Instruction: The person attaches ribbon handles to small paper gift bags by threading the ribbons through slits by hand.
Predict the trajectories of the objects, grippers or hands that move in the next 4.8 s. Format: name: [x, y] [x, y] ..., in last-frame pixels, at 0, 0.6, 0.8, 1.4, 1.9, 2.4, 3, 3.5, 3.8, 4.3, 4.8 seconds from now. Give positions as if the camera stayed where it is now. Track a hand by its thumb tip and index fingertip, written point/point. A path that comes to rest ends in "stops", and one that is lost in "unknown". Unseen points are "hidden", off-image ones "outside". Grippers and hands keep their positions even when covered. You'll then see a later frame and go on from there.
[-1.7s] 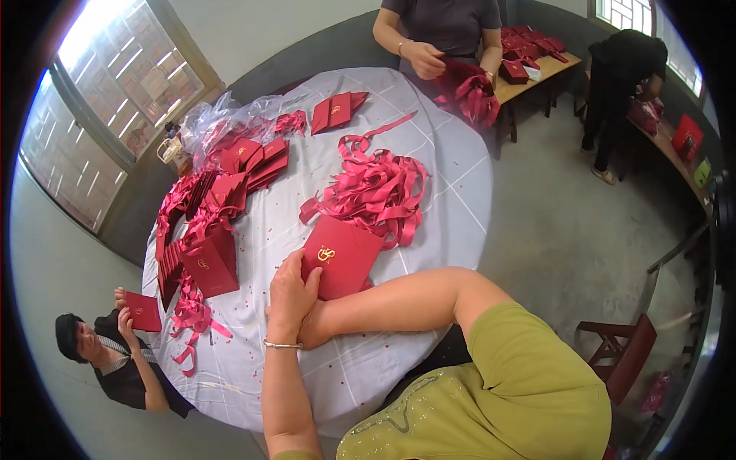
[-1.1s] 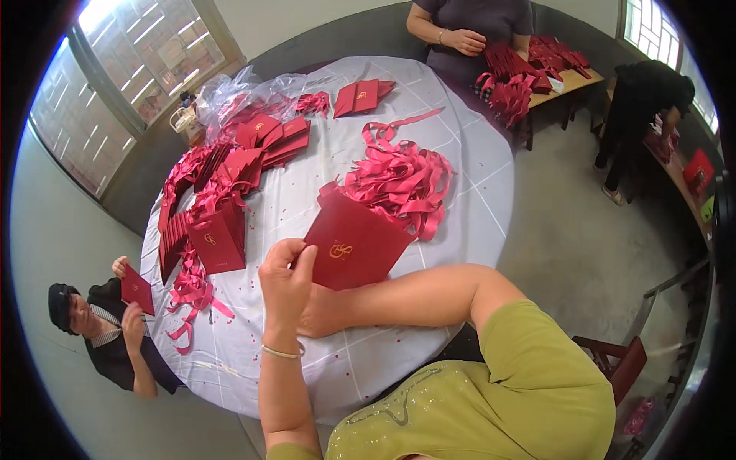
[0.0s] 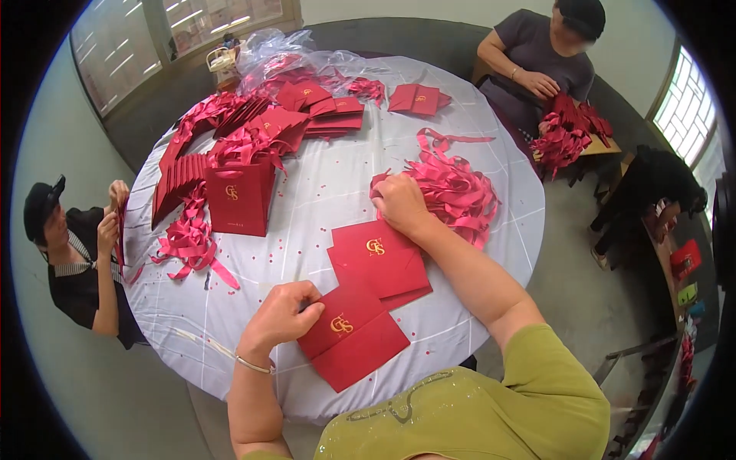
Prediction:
pink satin ribbon: [382, 190] [399, 237] [391, 238] [390, 239] [396, 238] [398, 239] [312, 218] [338, 202] [339, 228] [333, 242] [334, 279]
left hand: [319, 306]/[316, 304] [309, 265]/[318, 265] [287, 264]/[299, 266] [298, 271]/[304, 266] [306, 276]/[309, 267] [290, 275]/[295, 275] [212, 256]/[221, 253] [249, 252]/[254, 251] [273, 254]/[280, 254] [315, 265]/[320, 271] [317, 264]/[318, 271]
right hand: [376, 199]/[377, 192] [335, 275]/[318, 267] [326, 280]/[317, 276] [306, 283]/[301, 270] [307, 277]/[311, 269] [322, 287]/[321, 276] [398, 176]/[393, 177] [425, 142]/[425, 142] [410, 157]/[416, 142] [331, 278]/[319, 260] [329, 266]/[320, 260]

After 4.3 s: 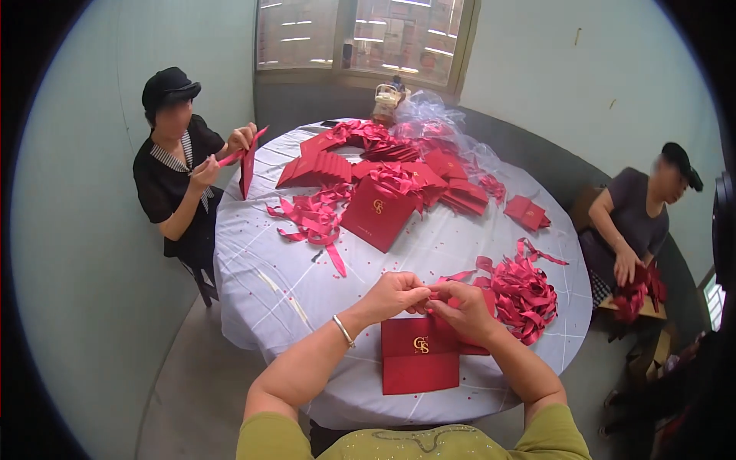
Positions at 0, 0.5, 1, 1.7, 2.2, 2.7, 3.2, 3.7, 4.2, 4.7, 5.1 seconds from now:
red paper gift bag with gold logo: [420, 354] [420, 354] [420, 354] [420, 354] [416, 369] [418, 369] [419, 368] [421, 366] [422, 364] [420, 368] [419, 371]
pink satin ribbon: [449, 281] [435, 306] [439, 297] [524, 311] [518, 348] [521, 343] [519, 348] stops
left hand: [427, 290]/[426, 296] [432, 289]/[427, 295] [436, 276]/[436, 287] [438, 335]/[436, 325] [433, 341]/[431, 338] [428, 342]/[428, 348] [427, 341]/[434, 344] [427, 345]/[438, 344] [428, 345]/[437, 344] [428, 342]/[434, 343] [425, 343]/[431, 345]
right hand: [432, 305]/[431, 288] [437, 295]/[432, 288] [440, 286]/[442, 282] [531, 296]/[534, 282] [457, 344]/[454, 339] [463, 339]/[462, 334] [456, 348]/[455, 340] [455, 348]/[457, 342] [457, 349]/[457, 342] [447, 347]/[448, 341] [444, 351]/[445, 345]

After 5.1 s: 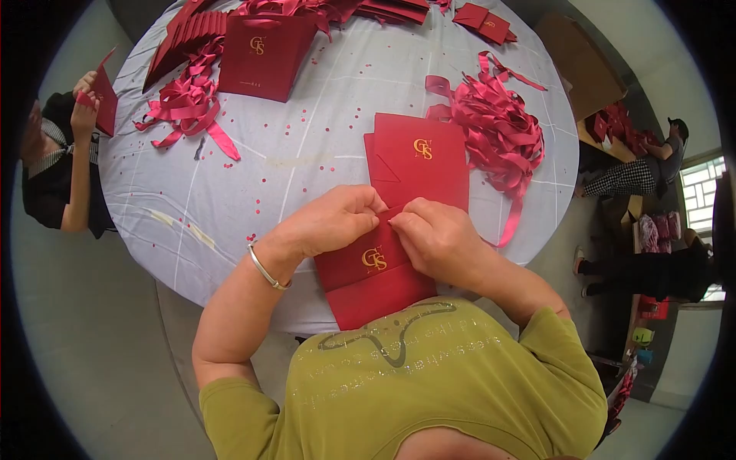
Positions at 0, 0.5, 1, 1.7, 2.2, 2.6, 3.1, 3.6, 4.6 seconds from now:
pink satin ribbon: [511, 224] [510, 224] [514, 205] [446, 237] [434, 250] [426, 246] [480, 224] [384, 210] [405, 235]
left hand: [374, 220]/[383, 218] [374, 220]/[381, 217] [379, 226]/[381, 219] [386, 236]/[377, 222] [386, 234]/[378, 221] [387, 223]/[375, 220] [383, 221]/[372, 221] [354, 224]/[371, 217] [333, 233]/[344, 234]
right hand: [404, 229]/[402, 223] [401, 226]/[403, 223] [400, 214]/[400, 211] [387, 224]/[377, 214] [384, 155]/[384, 147] [455, 270]/[461, 255] [552, 269]/[552, 215] [410, 226]/[407, 214] [538, 192]/[523, 138]

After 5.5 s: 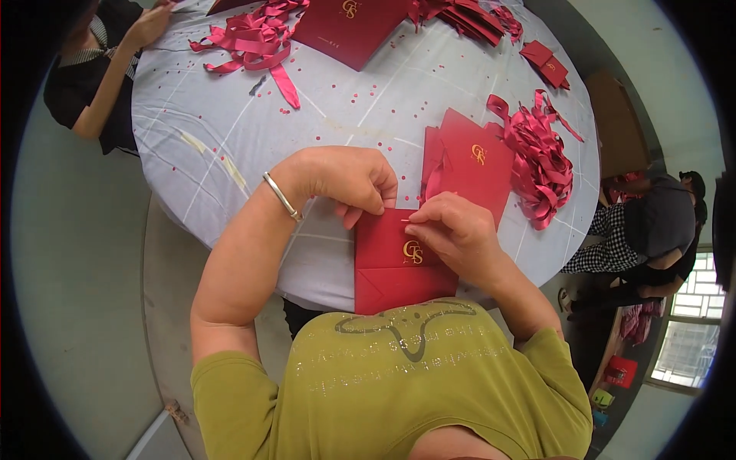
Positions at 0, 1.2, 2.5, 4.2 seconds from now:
pink satin ribbon: [432, 190] hidden [415, 238] [393, 233]
left hand: [377, 212]/[381, 214] [376, 212]/[377, 219] [379, 227]/[386, 227] [375, 231]/[383, 212]
right hand: [412, 229]/[418, 219] [390, 224]/[396, 212] [406, 197]/[397, 190] [398, 168]/[396, 158]

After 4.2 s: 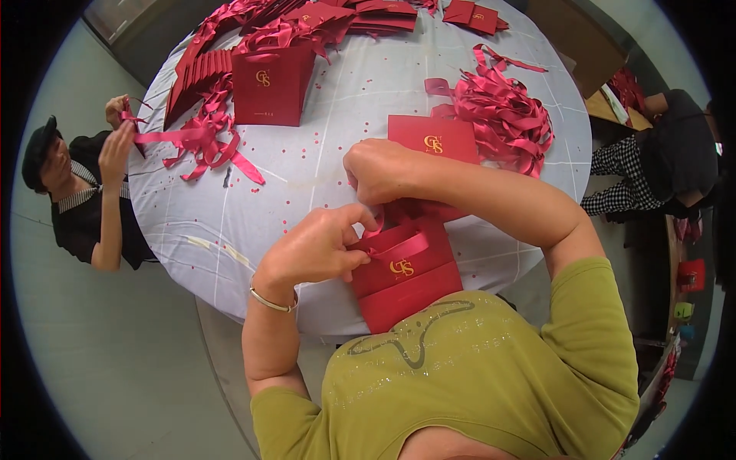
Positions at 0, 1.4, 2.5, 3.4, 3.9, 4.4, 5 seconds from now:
red paper gift bag with gold logo: [404, 271] [404, 271] [360, 85] [364, 248] stops
pink satin ribbon: [399, 247] [388, 209] [305, 107] [335, 169] stops
pink satin ribbon: hidden hidden hidden hidden [488, 136] [376, 170] [358, 195]
left hand: [361, 258]/[363, 239] [368, 254]/[370, 239] [298, 156]/[298, 152] [301, 169]/[295, 173] [303, 170]/[300, 174] [347, 190]/[358, 203] [326, 161]/[342, 171]
right hand: [370, 192]/[365, 183] [355, 145]/[365, 141] [391, 94]/[387, 87] [397, 271]/[396, 254] [487, 149]/[496, 146] [391, 177]/[390, 167] [388, 210]/[387, 202]

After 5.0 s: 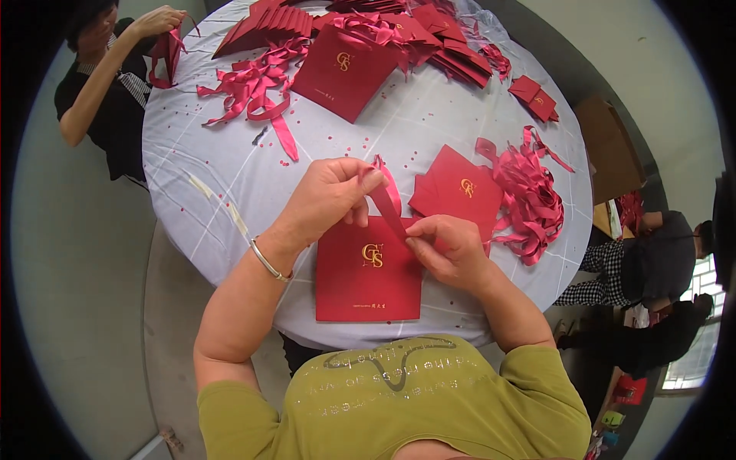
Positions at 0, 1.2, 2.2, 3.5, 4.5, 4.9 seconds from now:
red paper gift bag with gold logo: [369, 269] [369, 269] [371, 284] [376, 291] [375, 296] [383, 302]
pink satin ribbon: [388, 182] [388, 182] [375, 195] [383, 197] [381, 196] [387, 198]
pink satin ribbon: [391, 215] [468, 257] [410, 290] [421, 293] [419, 285] [452, 278]
left hand: [380, 171]/[386, 187] [385, 224]/[390, 218] [367, 244]/[369, 236] [377, 254]/[384, 252] [387, 251]/[383, 243] [403, 263]/[391, 250]
right hand: [411, 241]/[414, 233] [492, 199]/[487, 194] [407, 270]/[403, 262] [409, 257]/[411, 251] [405, 239]/[401, 235] [403, 250]/[389, 251]

